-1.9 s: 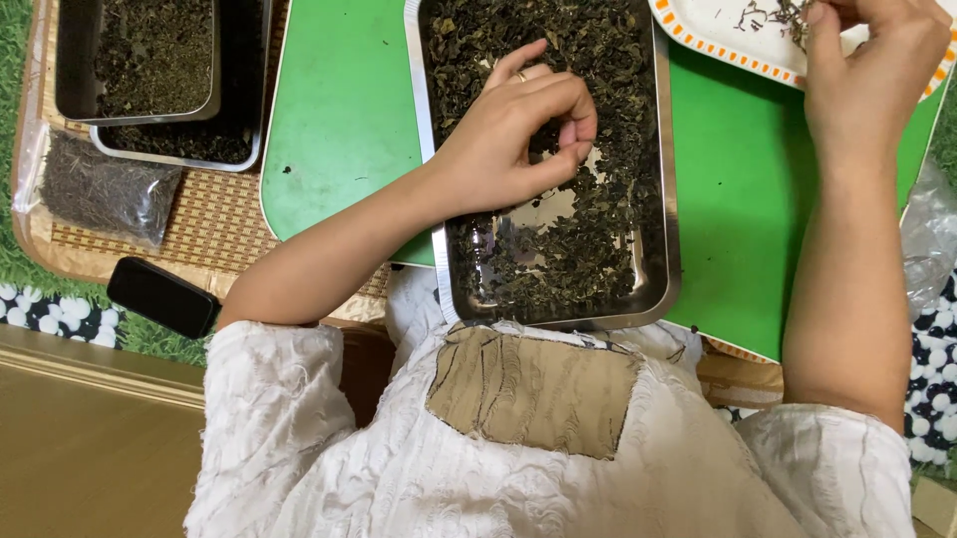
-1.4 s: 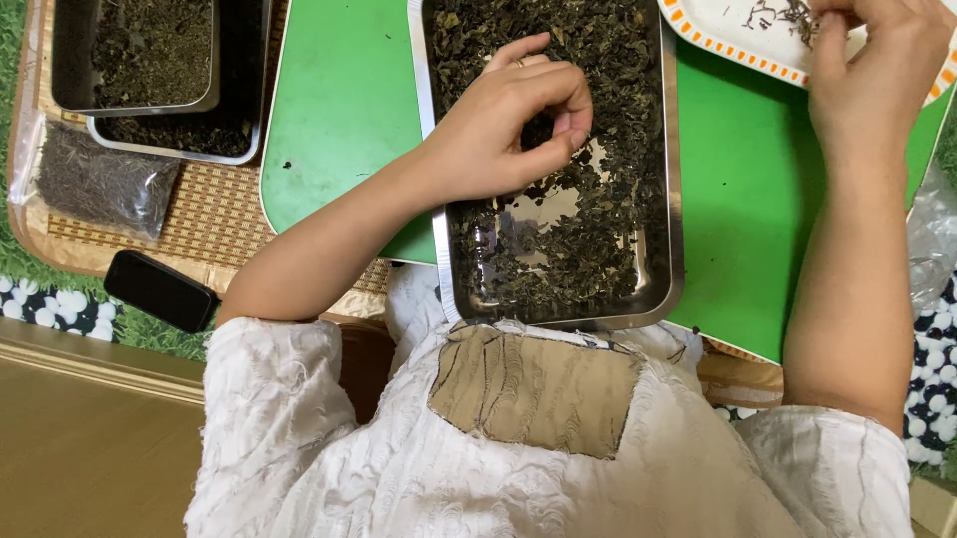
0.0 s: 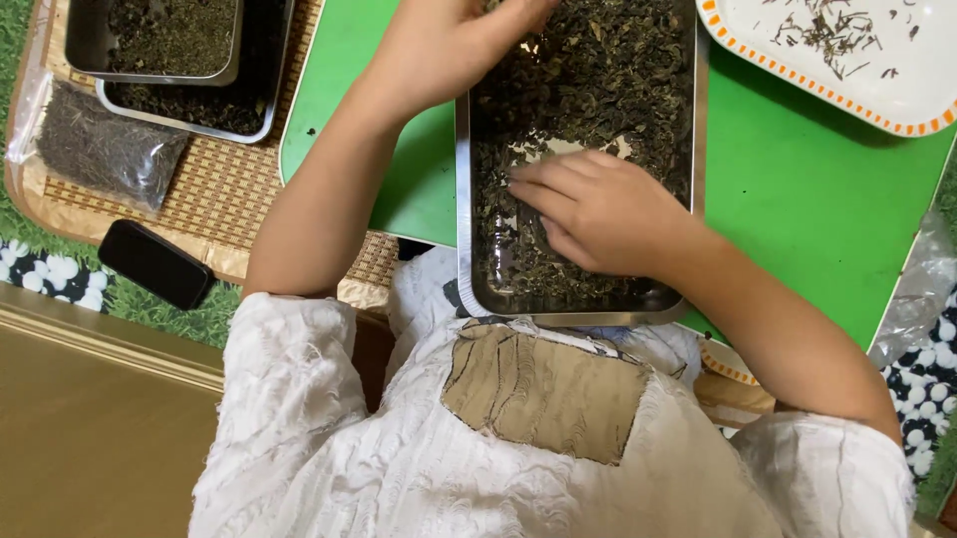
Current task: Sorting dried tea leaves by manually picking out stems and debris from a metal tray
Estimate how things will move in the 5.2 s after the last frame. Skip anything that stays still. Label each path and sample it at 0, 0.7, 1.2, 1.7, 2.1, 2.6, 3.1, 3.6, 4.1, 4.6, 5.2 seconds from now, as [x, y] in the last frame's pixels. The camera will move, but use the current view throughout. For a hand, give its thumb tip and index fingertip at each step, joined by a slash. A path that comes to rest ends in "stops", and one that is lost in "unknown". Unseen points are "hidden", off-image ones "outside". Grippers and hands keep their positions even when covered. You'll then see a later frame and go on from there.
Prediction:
left hand: outside/[522, 23] outside/[491, 22] unknown
right hand: [546, 221]/[512, 187] [551, 190]/[527, 175] [596, 224]/[550, 242] [636, 216]/[567, 223] [658, 217]/[587, 209] [668, 178]/[654, 183] [695, 154]/[652, 144] [664, 204]/[663, 203] [665, 199]/[679, 185] [643, 181]/[663, 170] [651, 128]/[655, 125]

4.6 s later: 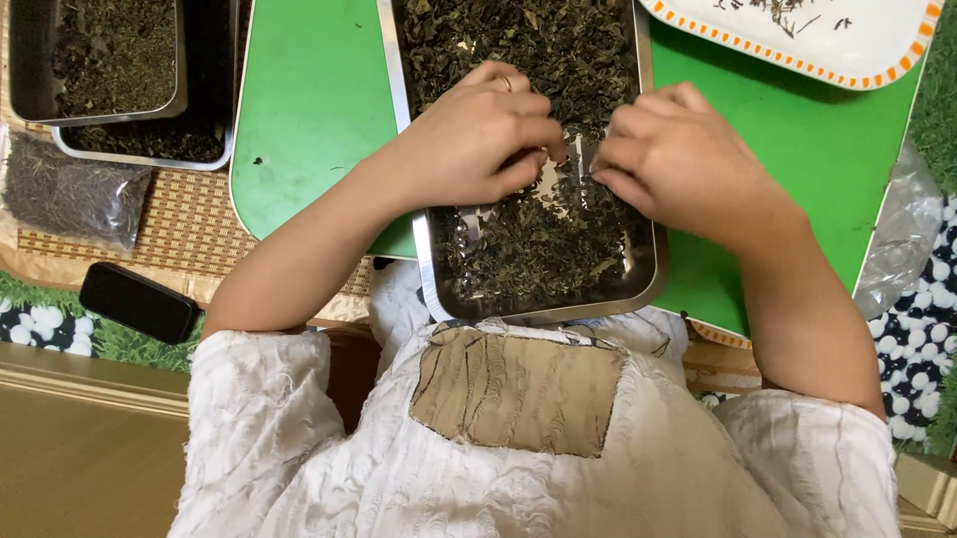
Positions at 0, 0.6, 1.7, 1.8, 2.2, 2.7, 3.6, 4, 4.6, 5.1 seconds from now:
left hand: [534, 157]/[554, 158] [583, 153]/[579, 165] [554, 171]/[520, 173] [548, 178]/[507, 174] [540, 138]/[525, 134] [542, 141]/[528, 135] [545, 132]/[525, 130] [549, 128]/[530, 128] [550, 170]/[549, 154] [545, 161]/[526, 158]
right hand: [595, 177]/[615, 164] [591, 127]/[594, 123] outside outside [567, 180]/[584, 169] [590, 158]/[602, 159] [575, 167]/[603, 166] outside [623, 158]/[615, 156] [615, 160]/[632, 150]

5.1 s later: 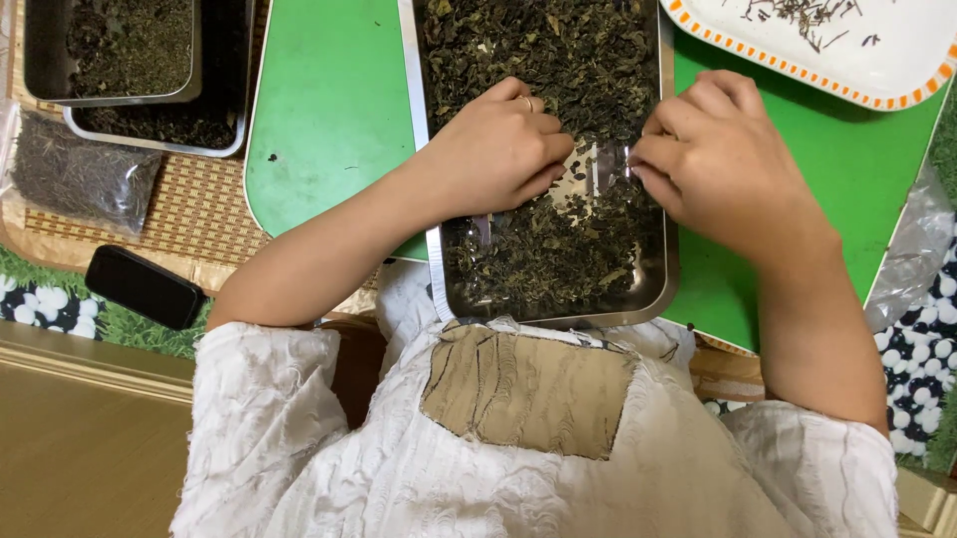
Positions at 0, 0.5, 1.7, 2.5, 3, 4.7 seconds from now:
left hand: [560, 165]/[541, 161] [559, 169]/[541, 160] [578, 167]/[593, 160] [590, 164]/[578, 171] [578, 161]/[575, 170] [565, 153]/[564, 162]
right hand: [631, 167]/[649, 157] [637, 160]/[642, 166] [610, 162]/[615, 158] [701, 86]/[714, 97] [850, 5]/[871, 6] outside

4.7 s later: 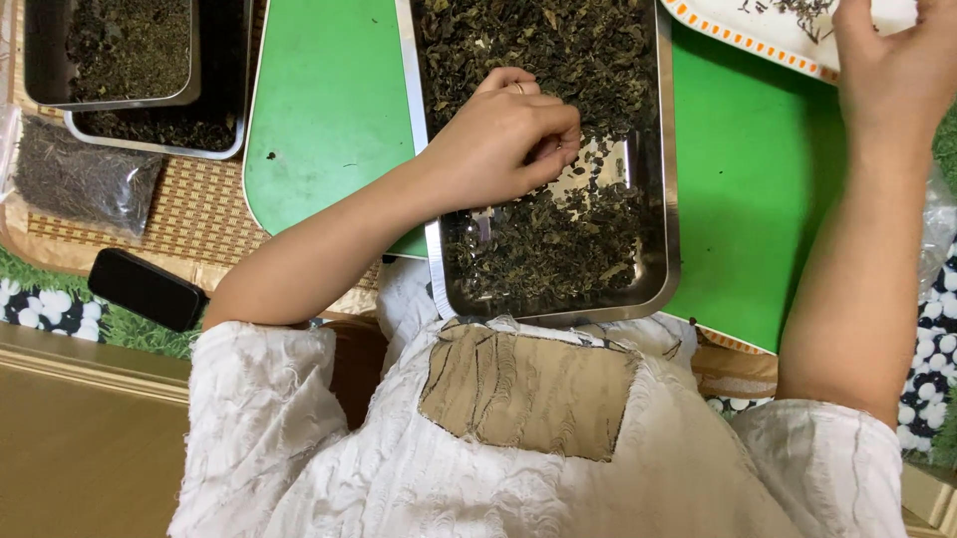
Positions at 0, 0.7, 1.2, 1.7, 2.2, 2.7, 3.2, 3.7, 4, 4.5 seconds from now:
left hand: [563, 150]/[562, 160] [573, 228]/[575, 186] [581, 153]/[591, 147] [576, 147]/[583, 149] [576, 142]/[582, 144] [577, 147]/[575, 149] [573, 147]/[572, 149] [575, 141]/[572, 147] [576, 129]/[574, 133] [570, 124]/[567, 131]
right hand: outside [618, 236]/[612, 201] [642, 164]/[630, 154] [636, 197]/[645, 184] [635, 176]/[641, 179] [648, 190]/[659, 176] [634, 173]/[641, 186] [722, 99]/[727, 98] outside [649, 215]/[634, 223]

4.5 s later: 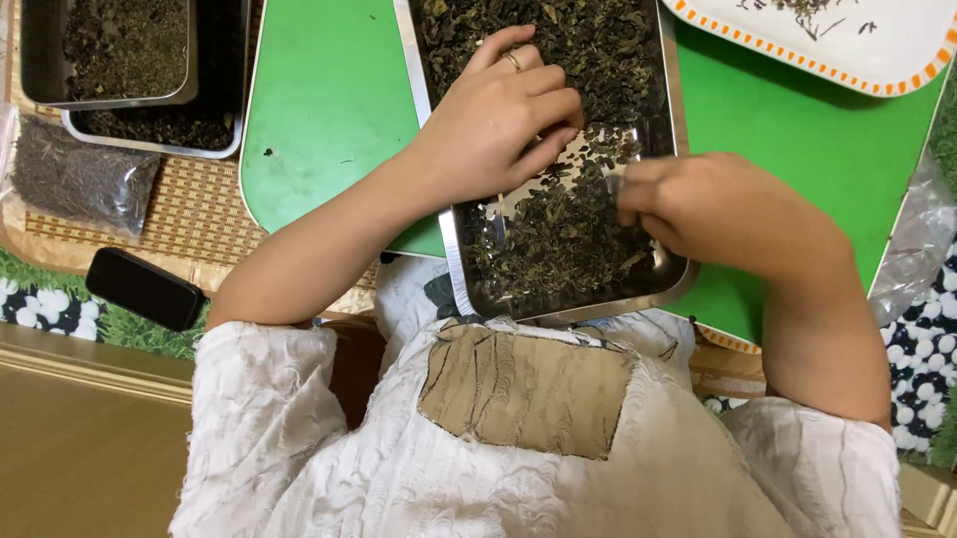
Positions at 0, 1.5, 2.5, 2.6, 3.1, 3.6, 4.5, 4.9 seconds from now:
left hand: [569, 122]/[567, 128] [570, 120]/[563, 124] [571, 121]/[559, 121] [573, 121]/[559, 121] [569, 121]/[562, 123] [570, 118]/[565, 123] [570, 193]/[531, 190] [571, 160]/[549, 159]
right hand: [649, 214]/[634, 221] [634, 135]/[643, 131] [597, 162]/[611, 174] [598, 159]/[609, 171] [615, 160]/[624, 159] [720, 91]/[714, 93] [633, 181]/[628, 171] [630, 198]/[615, 197]

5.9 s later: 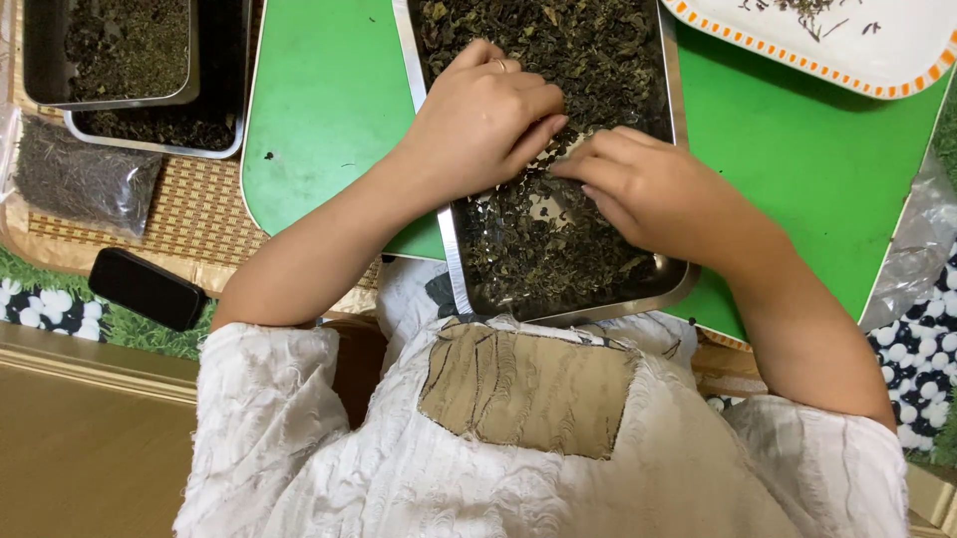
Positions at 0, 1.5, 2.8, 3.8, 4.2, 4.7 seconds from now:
left hand: [564, 118]/[536, 125] [541, 63]/[521, 79] [542, 62]/[524, 77] [515, 27]/[496, 49] [524, 48]/[508, 62] [531, 72]/[508, 85]
right hand: [586, 189]/[557, 175] [626, 166]/[592, 152] [620, 167]/[581, 144] [621, 161]/[609, 146] [660, 155]/[614, 145] [652, 157]/[614, 138]

